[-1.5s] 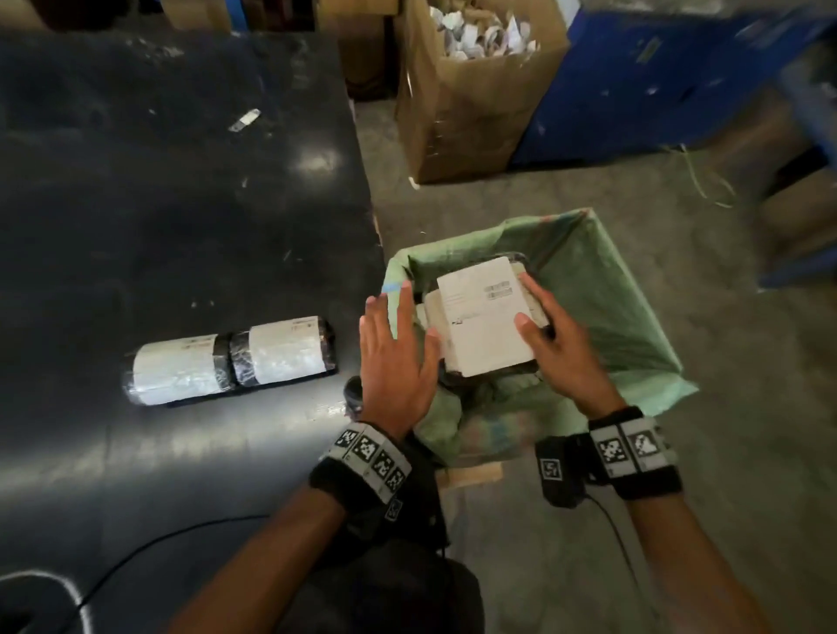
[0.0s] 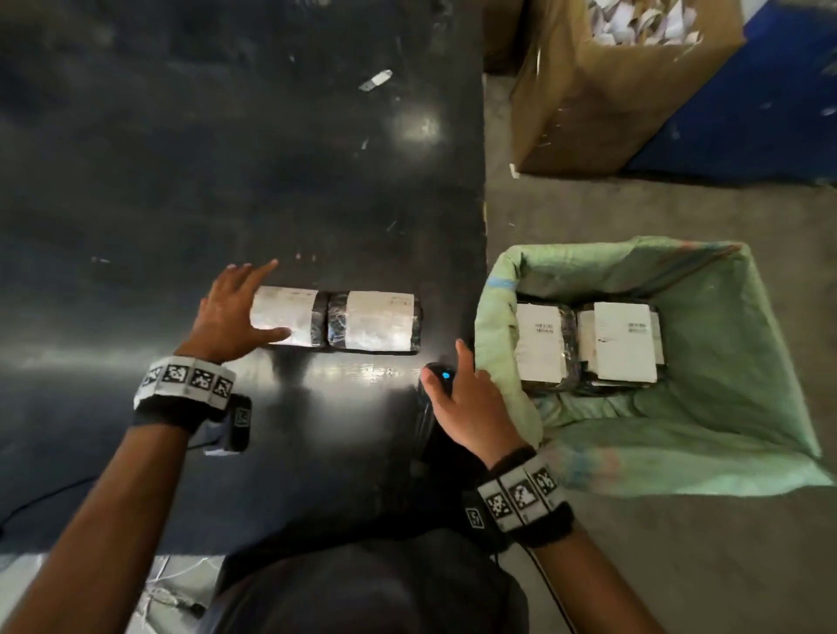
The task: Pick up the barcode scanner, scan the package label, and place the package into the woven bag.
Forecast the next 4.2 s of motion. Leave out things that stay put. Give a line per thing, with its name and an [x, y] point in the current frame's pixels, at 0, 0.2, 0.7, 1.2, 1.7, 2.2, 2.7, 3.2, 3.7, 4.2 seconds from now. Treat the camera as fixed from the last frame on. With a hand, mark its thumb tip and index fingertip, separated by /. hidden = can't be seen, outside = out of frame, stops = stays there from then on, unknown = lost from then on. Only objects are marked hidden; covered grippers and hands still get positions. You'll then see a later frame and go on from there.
cylindrical black package with white label: [285, 318] [281, 319] [242, 347] [244, 378] [259, 396] [261, 412] [364, 431] [576, 402] [562, 313] [553, 312]
black handheld barcode scanner: [433, 399] [429, 406] [444, 400] [414, 375] [424, 383] [411, 409] [404, 404] stops
left hand: [288, 334]/[271, 265] [278, 343]/[266, 273] [269, 379]/[226, 324] [285, 390]/[231, 341] [295, 409]/[241, 361] [292, 432]/[233, 381] [363, 463]/[336, 376] [514, 383]/[496, 326] [519, 386]/[508, 331] [499, 366]/[489, 310]
right hand: [425, 371]/[458, 341] [431, 369]/[458, 356] [453, 368]/[439, 357] [418, 360]/[387, 332] [424, 379]/[390, 357] [408, 389]/[423, 384] [399, 468]/[415, 364] [594, 445]/[599, 362] [585, 342]/[585, 292] [580, 324]/[581, 278]

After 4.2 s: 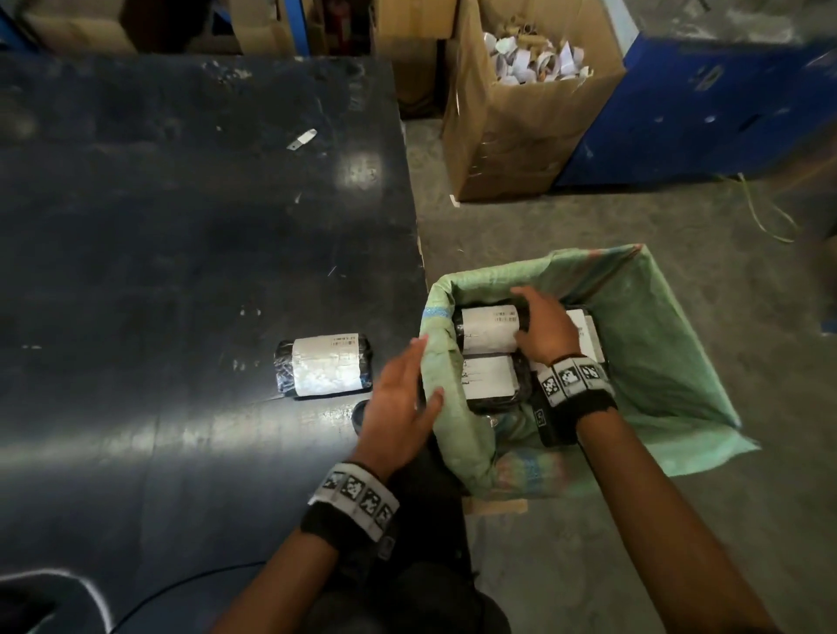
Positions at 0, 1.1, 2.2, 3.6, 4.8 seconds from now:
cylindrical black package with white label: [324, 365] [314, 379] [263, 427] [575, 379] [564, 316]
black handheld barcode scanner: [360, 417] [410, 433] [393, 458] [360, 434] [360, 434]
left hand: [442, 389]/[425, 338] [306, 402]/[283, 369] [271, 461]/[217, 424] [484, 399]/[455, 349] [333, 388]/[318, 353]
right hand: [517, 337]/[511, 295] [391, 419]/[396, 389] [369, 434]/[377, 428] [595, 422]/[590, 350] [414, 366]/[429, 336]

